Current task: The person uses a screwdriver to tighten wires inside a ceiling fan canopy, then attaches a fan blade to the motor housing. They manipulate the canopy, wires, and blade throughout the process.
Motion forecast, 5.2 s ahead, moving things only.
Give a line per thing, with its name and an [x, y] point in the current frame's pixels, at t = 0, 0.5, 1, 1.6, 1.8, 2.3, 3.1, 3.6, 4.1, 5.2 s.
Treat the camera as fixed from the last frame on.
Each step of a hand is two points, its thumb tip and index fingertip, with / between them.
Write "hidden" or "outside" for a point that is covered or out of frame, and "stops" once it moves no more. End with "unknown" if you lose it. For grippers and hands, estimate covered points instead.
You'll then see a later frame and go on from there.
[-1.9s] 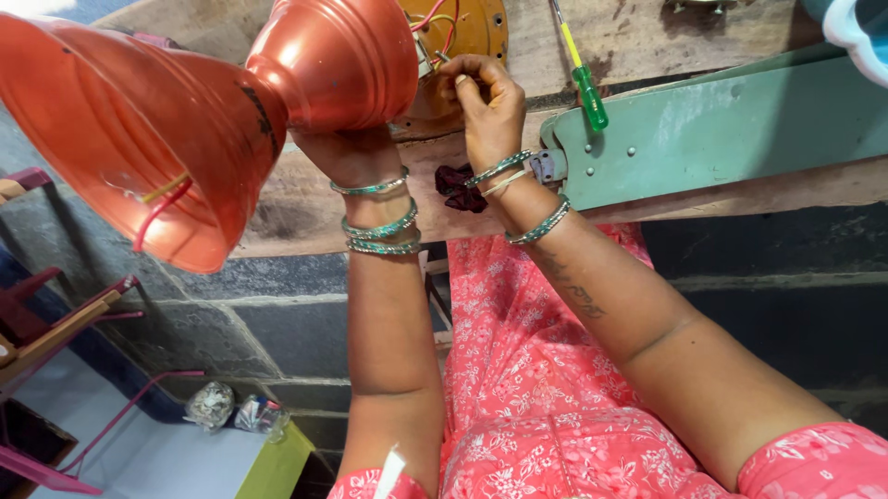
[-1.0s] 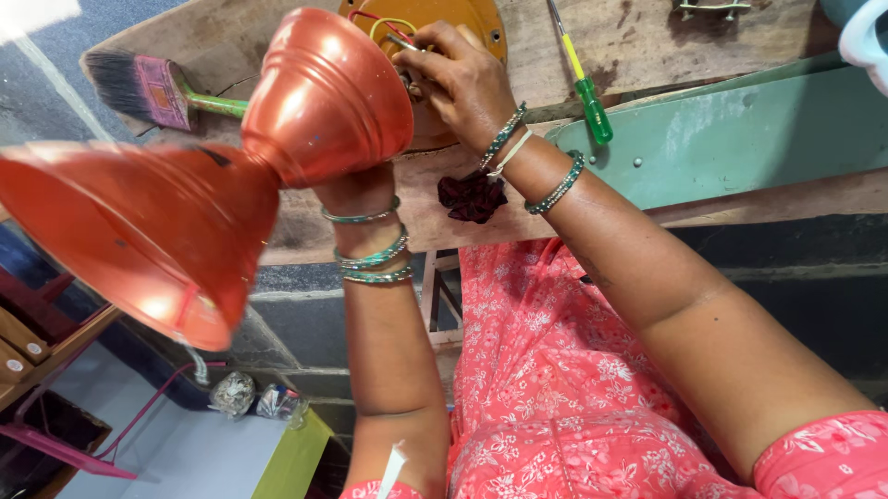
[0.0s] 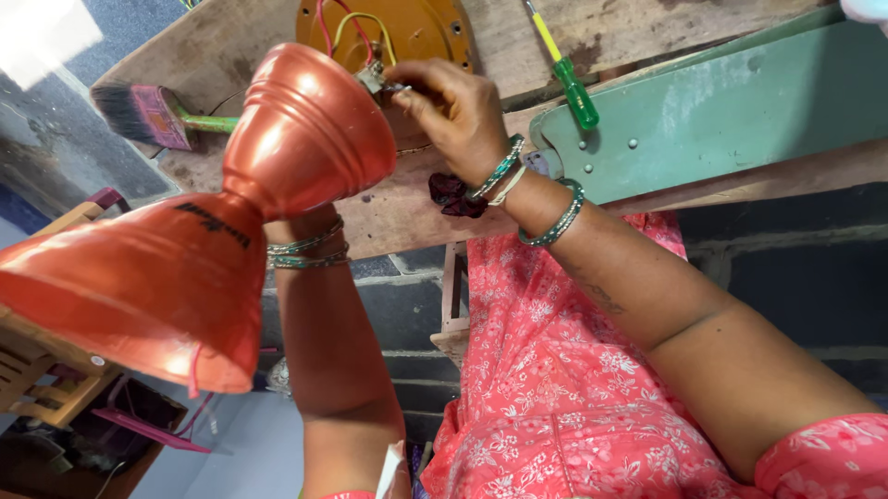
copper fan canopies on downrod: [236, 215] [191, 211] [236, 208] [189, 193] [183, 191] [182, 181] [207, 186] [230, 187] [257, 183] [316, 224]
small metal bolt: [394, 87] [364, 91] hidden hidden hidden hidden hidden hidden hidden hidden
left hand: [283, 96]/[289, 53] [251, 88]/[233, 39] [325, 119]/[298, 86] [347, 137]/[311, 113] [319, 131]/[299, 104] [325, 123]/[294, 106] [337, 126]/[305, 110] [327, 134]/[304, 115] [346, 130]/[314, 112] [387, 250]/[375, 225]
right hand: [401, 91]/[389, 69] [388, 96]/[379, 78] [377, 92]/[375, 72] [391, 80]/[382, 63] [379, 78]/[374, 61] [350, 65]/[361, 48] [362, 81]/[367, 72] [367, 84]/[370, 74] [359, 109]/[354, 65] [444, 79]/[422, 42]

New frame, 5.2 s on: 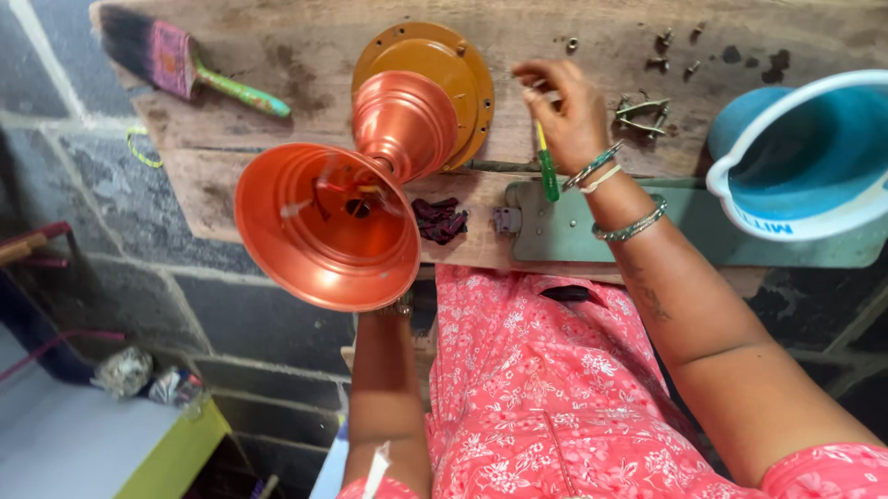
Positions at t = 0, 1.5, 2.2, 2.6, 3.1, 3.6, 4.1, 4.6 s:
copper fan canopies on downrod: [364, 177] [290, 229] [256, 285] [239, 290] [337, 215] [337, 225] stops
ochre fan motor housing: [437, 76] [434, 112] [441, 119] [441, 138] [433, 134] [422, 120] stops
left hand: [418, 221]/[414, 196] [415, 113]/[391, 123] [360, 151]/[372, 157] [352, 152]/[366, 171] [348, 157]/[368, 169] [327, 159]/[361, 169] [322, 165]/[355, 175] [320, 164]/[355, 175]
right hand: [523, 98]/[520, 66] [592, 63]/[585, 46] [406, 155]/[401, 140] [413, 191]/[411, 182] [379, 190]/[381, 171] [370, 192]/[373, 173] [354, 191]/[363, 171] [362, 195]/[359, 174]

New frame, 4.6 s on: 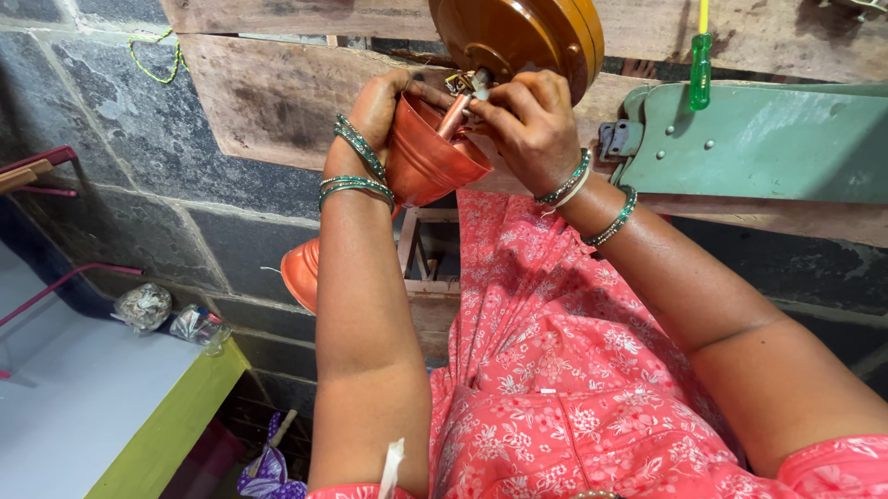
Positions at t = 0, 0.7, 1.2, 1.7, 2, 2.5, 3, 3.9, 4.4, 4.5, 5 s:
ochre fan motor housing: [516, 33] [516, 31] [516, 30] [509, 23] [509, 26] [542, 20] [513, 9] outside outside outside [501, 21]
left hand: [415, 81]/[452, 99] [416, 81]/[449, 98] [415, 81]/[448, 98] [412, 82]/[445, 98] [412, 82]/[445, 98] [416, 81]/[429, 90] [412, 85]/[426, 92] [417, 80]/[438, 96] [409, 85]/[431, 94] [411, 87]/[432, 95] [416, 91]/[445, 99]
right hand: [471, 128]/[475, 100] [464, 125]/[474, 97] [466, 122]/[479, 103] [466, 119]/[482, 96] [484, 105]/[486, 94] [460, 96]/[443, 88] [459, 108]/[441, 95] [459, 93]/[447, 83] [456, 98]/[447, 85] [452, 96]/[446, 84] [460, 124]/[459, 104]

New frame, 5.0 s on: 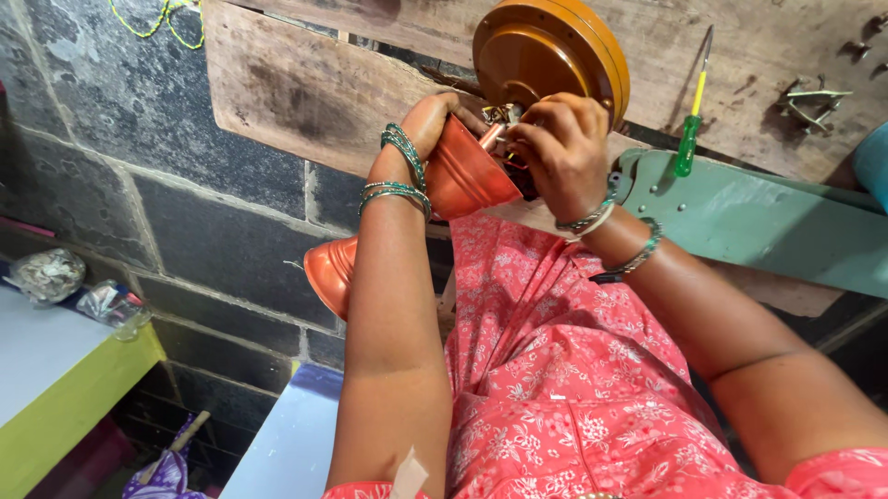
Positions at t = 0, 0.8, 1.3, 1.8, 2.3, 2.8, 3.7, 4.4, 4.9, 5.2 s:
right hand: [513, 143]/[519, 125] [522, 141]/[525, 124] [512, 142]/[529, 129] [510, 143]/[528, 128] [509, 143]/[526, 126] [524, 144]/[524, 126] [524, 143]/[524, 126] [509, 143]/[528, 130] [514, 144]/[529, 125] [545, 141]/[532, 124]

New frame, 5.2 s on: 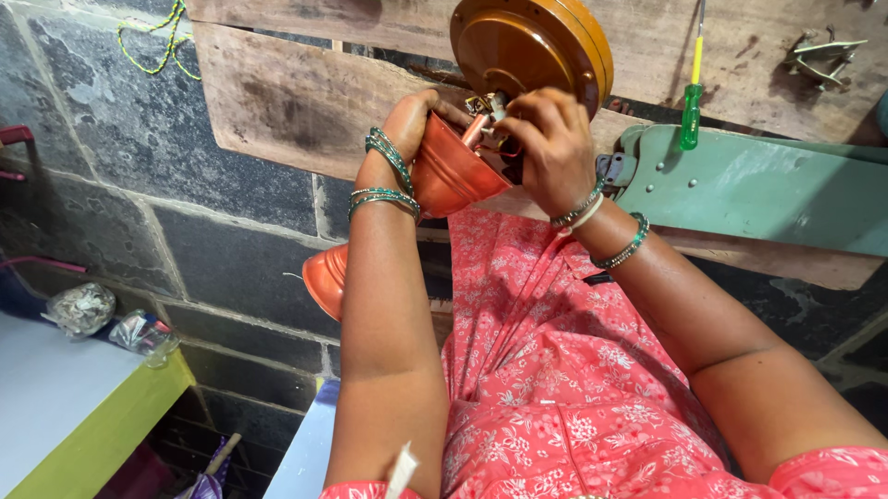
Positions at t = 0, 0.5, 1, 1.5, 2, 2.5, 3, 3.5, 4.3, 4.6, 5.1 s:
copper fan canopies on downrod: [447, 177] [447, 184] [446, 183] [447, 183] [444, 180] [447, 177] [517, 160] [464, 173] [576, 110] [643, 134] [643, 134]
ochre fan motor housing: [530, 53] [525, 57] [528, 53] [530, 50] [524, 47] [527, 50] [547, 32] [588, 58] [588, 22] [652, 60] [652, 60]
pale green fan blade: [763, 189] [763, 189] [763, 189] [763, 189] [763, 189] [763, 189] [763, 189] [763, 189] [807, 205] [801, 194] [775, 290]
green-handled screwdriver: [695, 83] [695, 83] [695, 83] [695, 83] [695, 83] [695, 83] [695, 83] [701, 71] [765, 64] stops
left hand: [443, 110]/[470, 122] [440, 105]/[472, 125] [438, 107]/[467, 123] [438, 105]/[469, 124] [436, 110]/[466, 123] [442, 104]/[470, 119] [505, 61]/[490, 79] [610, 39]/[587, 50] [739, 78]/[739, 56] [687, 225]/[710, 205] [643, 277]/[658, 264]
right hand: [524, 132]/[508, 116] [511, 135]/[496, 117] [481, 140]/[495, 113] [485, 135]/[496, 115] [509, 134]/[493, 121] [489, 146]/[486, 117] [549, 126]/[544, 95] [705, 110]/[718, 70] [729, 147]/[743, 126] [737, 158]/[747, 152] [723, 295]/[713, 274]

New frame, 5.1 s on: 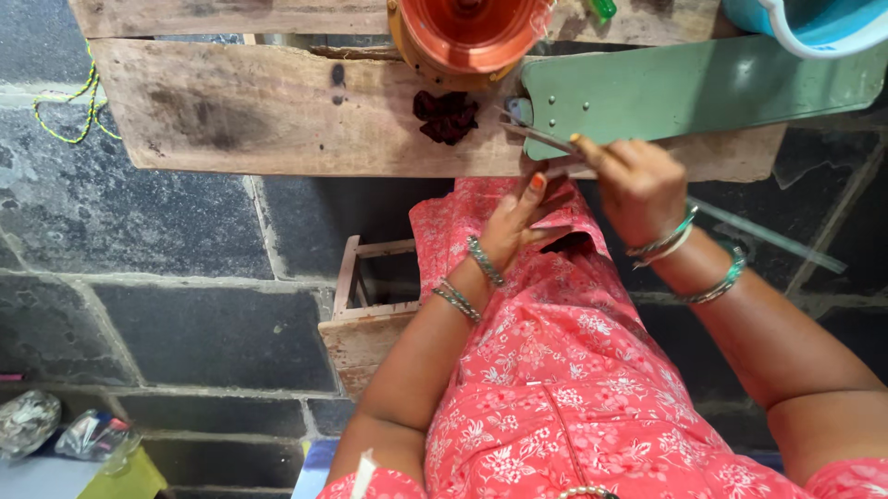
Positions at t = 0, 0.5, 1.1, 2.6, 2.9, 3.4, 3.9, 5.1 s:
pale green fan blade: [687, 201] [665, 181] [663, 150] [696, 90] [693, 95] [701, 125] [725, 123] [772, 104]
left hand: [532, 181]/[548, 173] [527, 162]/[539, 158] [583, 99]/[573, 101] [595, 56]/[602, 67] [593, 55]/[598, 66] [587, 69]/[592, 79] [589, 70]/[594, 77] [577, 61]/[581, 65]
right hand: [595, 163]/[577, 143] [607, 162]/[618, 111] outside [792, 60]/[793, 60] [855, 81]/[846, 79] outside outside [582, 16]/outside

